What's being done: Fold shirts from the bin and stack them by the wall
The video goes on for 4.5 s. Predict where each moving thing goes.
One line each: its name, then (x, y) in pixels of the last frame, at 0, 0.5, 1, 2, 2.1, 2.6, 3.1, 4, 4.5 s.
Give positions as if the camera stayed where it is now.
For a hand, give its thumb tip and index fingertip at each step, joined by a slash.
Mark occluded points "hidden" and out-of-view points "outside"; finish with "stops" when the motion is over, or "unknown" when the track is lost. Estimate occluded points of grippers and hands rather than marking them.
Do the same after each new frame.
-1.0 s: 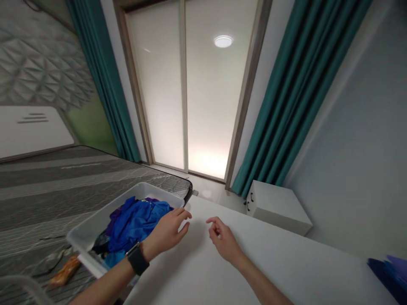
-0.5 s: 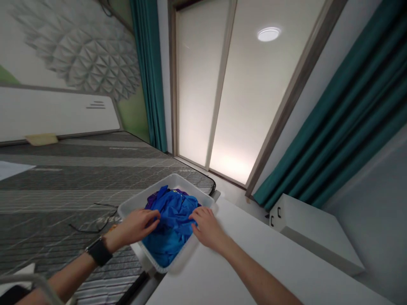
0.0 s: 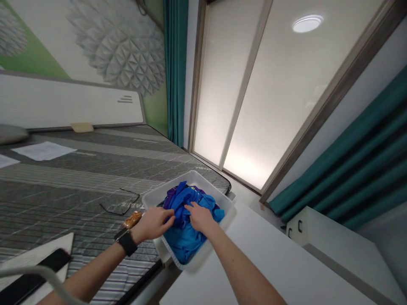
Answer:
royal blue Yantai Marathon T-shirt: (185, 206) (197, 212) (242, 209) outside outside outside outside outside outside
left hand: (175, 217)/(168, 224) (179, 219)/(182, 200) (223, 205)/(223, 211) outside/(297, 265) outside/(310, 288) (302, 284)/(294, 290) outside/(310, 304) (292, 279)/(299, 284) (275, 251)/(264, 226)
right hand: (192, 217)/(184, 206) (224, 212)/(211, 211) (279, 211)/(264, 194) outside outside outside outside outside outside

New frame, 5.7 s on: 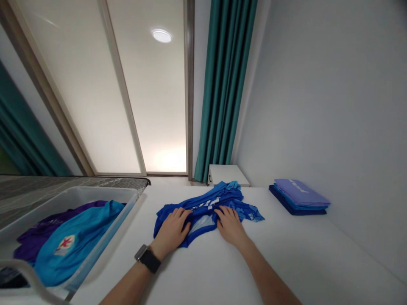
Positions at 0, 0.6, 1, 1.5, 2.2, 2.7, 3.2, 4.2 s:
royal blue Yantai Marathon T-shirt: (205, 207) (203, 191) (204, 191) (198, 190) (201, 204) (204, 205) (199, 203) (200, 208)
left hand: (187, 221)/(192, 212) (190, 201)/(190, 190) (190, 197)/(189, 196) (187, 202)/(181, 192) (184, 235)/(186, 215) (187, 225)/(195, 211) (159, 205)/(156, 206) (175, 216)/(170, 205)
right hand: (221, 220)/(214, 211) (218, 200)/(213, 196) (220, 198)/(216, 197) (221, 200)/(216, 195) (227, 244)/(218, 229) (224, 221)/(218, 211) (216, 220)/(212, 209) (218, 227)/(215, 213)

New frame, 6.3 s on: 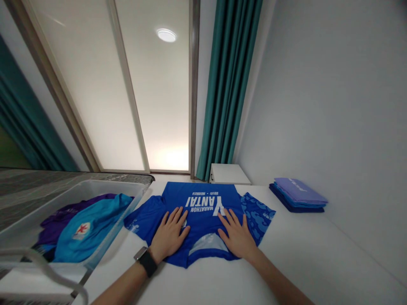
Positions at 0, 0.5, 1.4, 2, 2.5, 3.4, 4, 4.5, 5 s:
left hand: (188, 227)/(188, 212) (186, 226)/(186, 211) (184, 232)/(186, 215) (218, 233)/(221, 219) (231, 232)/(235, 222) (231, 231)/(235, 222) (223, 224)/(228, 208) (230, 218)/(232, 219) (218, 209)/(219, 207)
right hand: (219, 229)/(218, 214) (227, 226)/(222, 215) (228, 235)/(225, 220) (239, 231)/(233, 224) (244, 230)/(237, 218) (274, 223)/(271, 210) (244, 227)/(234, 221) (254, 239)/(256, 228) (258, 245)/(251, 231)

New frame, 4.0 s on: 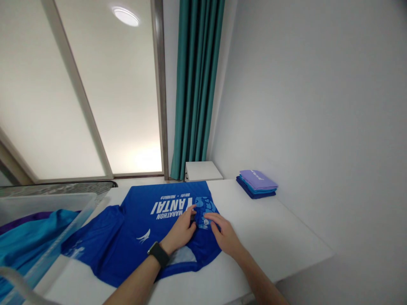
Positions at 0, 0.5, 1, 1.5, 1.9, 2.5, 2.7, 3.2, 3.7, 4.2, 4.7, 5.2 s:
royal blue Yantai Marathon T-shirt: (165, 216) (165, 217) (165, 217) (166, 218) (166, 218) (166, 216) (165, 217) (165, 220) (166, 224) stops
left hand: (192, 223)/(197, 206) (198, 216)/(201, 216) (187, 209)/(189, 207) (181, 218)/(189, 218) (181, 219)/(190, 220) (179, 219)/(185, 222) (181, 221)/(185, 219) (183, 223)/(186, 216) (188, 234)/(189, 220) (195, 214)/(197, 209) stops
right hand: (211, 222)/(202, 218) (221, 232)/(223, 220) (225, 236)/(219, 224) (224, 241)/(217, 235) (228, 242)/(224, 243) (227, 242)/(222, 243) (227, 240)/(224, 244) (189, 244)/(191, 225) (197, 264)/(196, 236) (214, 214)/(207, 210) (213, 202)/(209, 201) (213, 199)/(213, 200)

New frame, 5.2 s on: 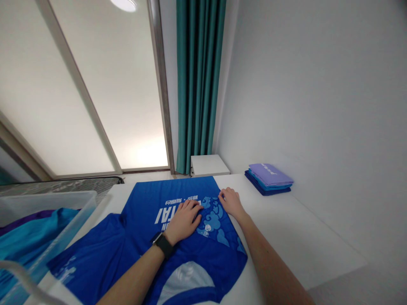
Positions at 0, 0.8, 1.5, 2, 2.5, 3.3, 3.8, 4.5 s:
left hand: (200, 215)/(204, 209) (200, 214)/(204, 209) (208, 195)/(210, 194) (208, 196)/(210, 195) (207, 196)/(210, 196) (208, 197)/(209, 197) (207, 198)/(210, 196) (208, 198)/(212, 188)
right hand: (220, 196)/(220, 197) (227, 198)/(226, 199) (226, 193)/(227, 198) (220, 190)/(224, 188) unknown

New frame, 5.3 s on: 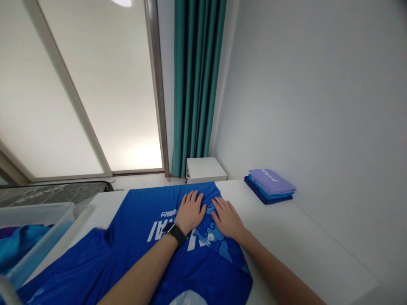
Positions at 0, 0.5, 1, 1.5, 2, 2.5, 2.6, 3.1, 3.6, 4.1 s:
left hand: (205, 205)/(204, 195) (179, 194)/(176, 187) (178, 194)/(174, 186) (159, 194)/(154, 187) (198, 206)/(200, 199) (207, 220)/(212, 208) (207, 220)/(212, 209) (208, 220)/(212, 209) (211, 201)/(215, 199) (216, 202)/(215, 203)
right hand: (212, 212)/(211, 201) (214, 213)/(214, 201) (215, 212)/(215, 201) (215, 213)/(214, 202) (215, 212)/(216, 199) (226, 206)/(224, 206) (223, 209)/(223, 207) (226, 204)/(224, 206) (223, 205)/(223, 207) (224, 204)/(220, 200)

